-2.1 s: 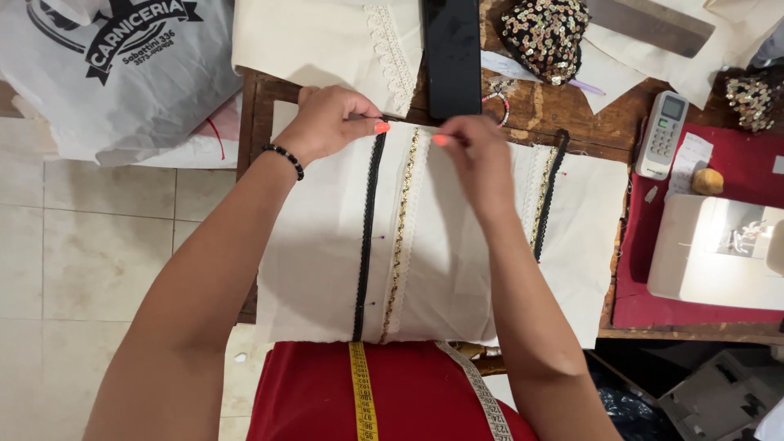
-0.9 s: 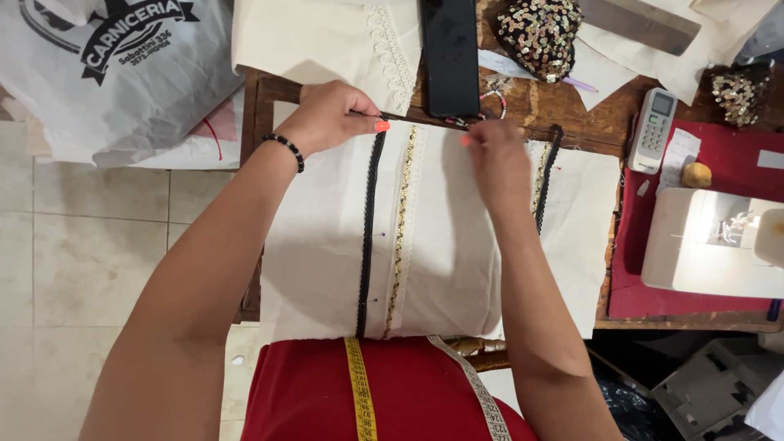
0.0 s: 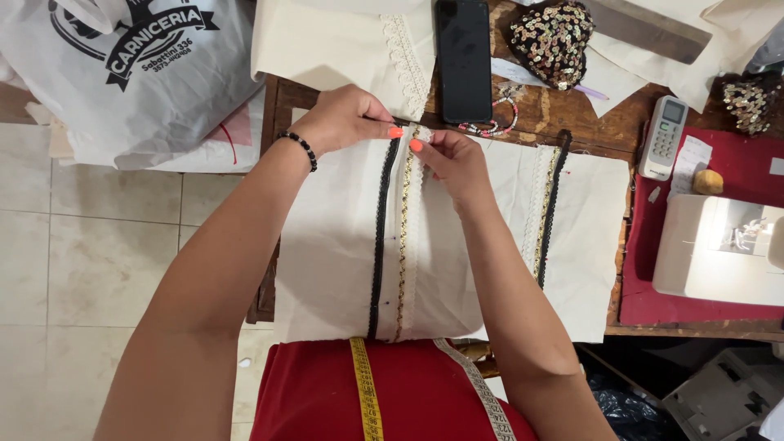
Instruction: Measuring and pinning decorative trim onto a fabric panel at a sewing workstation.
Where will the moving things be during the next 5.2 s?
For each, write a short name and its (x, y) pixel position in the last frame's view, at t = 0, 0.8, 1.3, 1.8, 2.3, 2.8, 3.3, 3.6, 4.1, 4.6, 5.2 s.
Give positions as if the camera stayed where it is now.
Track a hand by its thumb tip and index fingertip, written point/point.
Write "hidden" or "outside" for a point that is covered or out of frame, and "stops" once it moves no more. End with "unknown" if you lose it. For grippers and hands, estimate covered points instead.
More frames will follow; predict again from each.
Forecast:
black lace trim strip: (380, 235) (377, 235) (377, 236) (377, 235) (379, 235) (380, 249) (380, 247) (396, 247) (399, 292) (386, 296) (515, 348)
gold braided trim strip: (404, 233) (400, 232) (398, 233) (398, 233) (402, 233) (403, 251) (402, 257) (414, 251) (414, 297) (421, 269) (497, 434)
white lace trim strip: (414, 233) (411, 232) (409, 234) (408, 233) (411, 234) (433, 255) (428, 245) stops
blue-headed sewing pin: hidden hidden hidden hidden hidden hidden (389, 240) (420, 250) (485, 267) hidden hidden
left hand: (397, 133)/(394, 125) (396, 134)/(393, 125) (394, 133)/(393, 127) (400, 133)/(401, 124) (404, 126)/(394, 130) (401, 142)/(398, 146) (392, 133)/(393, 138) (373, 132)/(374, 138) (438, 203)/(434, 201) (376, 222)/(380, 222) (468, 280)/(467, 271)
right hand: (413, 146)/(421, 147) (403, 148)/(411, 153) (401, 150)/(408, 155) (401, 150)/(409, 155) (408, 150)/(420, 157) (456, 191)/(457, 188) (396, 245)/(398, 241) (426, 248)/(431, 247) (488, 271)/(490, 263) (390, 312)/(396, 311) (514, 266)/(517, 263)

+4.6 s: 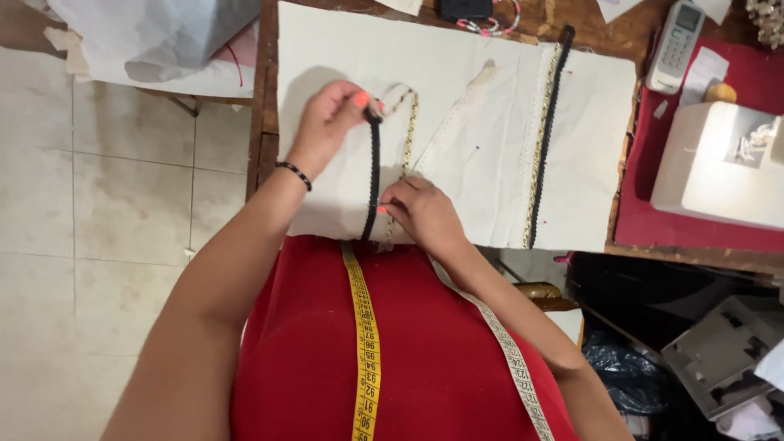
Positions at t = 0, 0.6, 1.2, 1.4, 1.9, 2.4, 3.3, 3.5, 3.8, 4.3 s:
black lace trim strip: (375, 178) (463, 143) (637, 237) (596, 223) (488, 157) (468, 62) (369, 155) (367, 150) (359, 132) (351, 127)
gold braided trim strip: (408, 147) (423, 177) (548, 285) (608, 221) (527, 128) (506, 46) (376, 151) (374, 147) (366, 129) (361, 121)
left hand: (365, 98)/(370, 103) (426, 56)/(428, 56) unknown
right hand: (382, 206)/(388, 205) (506, 170)/(510, 166) outside/(752, 161) (733, 190)/(662, 137) (502, 181)/(456, 151) (454, 143)/(423, 76) (434, 253)/(431, 260) (426, 243)/(424, 254) (428, 238)/(420, 255) (423, 237)/(417, 247)

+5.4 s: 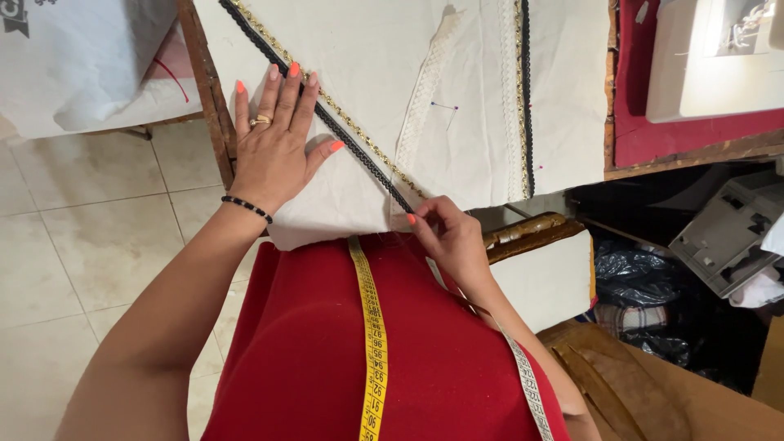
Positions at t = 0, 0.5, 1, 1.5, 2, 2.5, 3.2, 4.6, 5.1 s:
black lace trim strip: (323, 115) (323, 111) (327, 114) (329, 118) (334, 121) (330, 125) (308, 121) (306, 134) (304, 136)
gold braided trim strip: (332, 107) (333, 104) (336, 107) (335, 110) (338, 112) (337, 115) (316, 114) (269, 65) (264, 71)
left hand: (341, 144)/(315, 78) (340, 139)/(311, 77) (344, 137)/(310, 74) (300, 132)/(290, 94) (244, 28)/(227, 2) (236, 15)/(232, 6) (219, 6)/outside (223, 38)/(216, 4) (214, 33)/(207, 7)
right hand: (412, 219)/(420, 224) (421, 205)/(428, 208) (431, 212)/(437, 211) (456, 211)/(460, 207) (332, 90)/(330, 74) (239, 42)/(255, 2) (244, 51)/(255, 46) (254, 78)/(264, 67) (258, 98)/(268, 88)

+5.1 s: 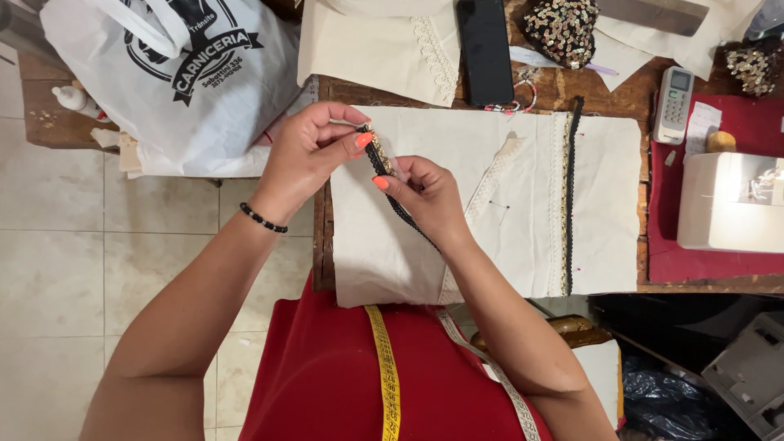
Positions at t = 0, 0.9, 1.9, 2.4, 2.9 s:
black lace trim strip: (404, 214) (390, 212) (478, 203) hidden outside
gold braided trim strip: (386, 163) (383, 173) (469, 169) (665, 80) outside
left hand: (367, 136)/(364, 118) (357, 119)/(354, 98) (514, 93)/(512, 80) unknown
right hand: (375, 181)/(382, 174) (384, 183)/(375, 178) (454, 175)/(451, 178) (532, 121)/(542, 94) (541, 134)/(558, 117)

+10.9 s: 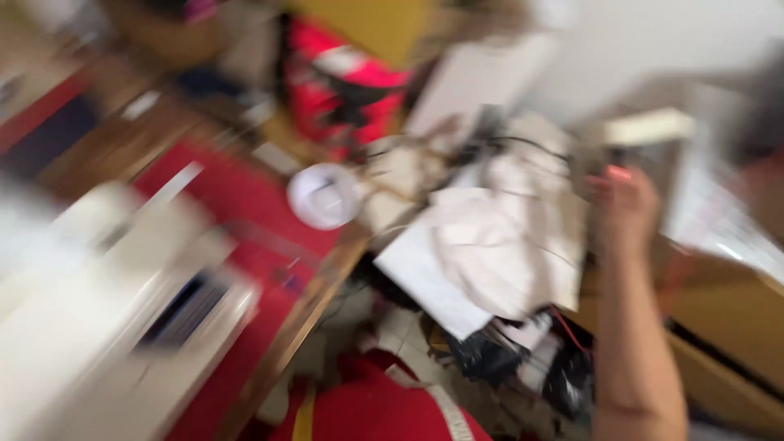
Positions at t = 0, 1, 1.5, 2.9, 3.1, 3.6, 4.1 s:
cream power adapter block: (646, 127) (385, 218) (663, 118) outside outside outside outside
black plug with cord: hidden (552, 291) (591, 187) (591, 187) (591, 187) (591, 187) hidden
left hand: (250, 359)/(201, 193) (375, 252)/(377, 181) (649, 165)/(650, 78) outside outside outside outside
right hand: (614, 174)/(609, 178) (571, 298)/(569, 294) (682, 189)/(772, 123) outside outside outside outside

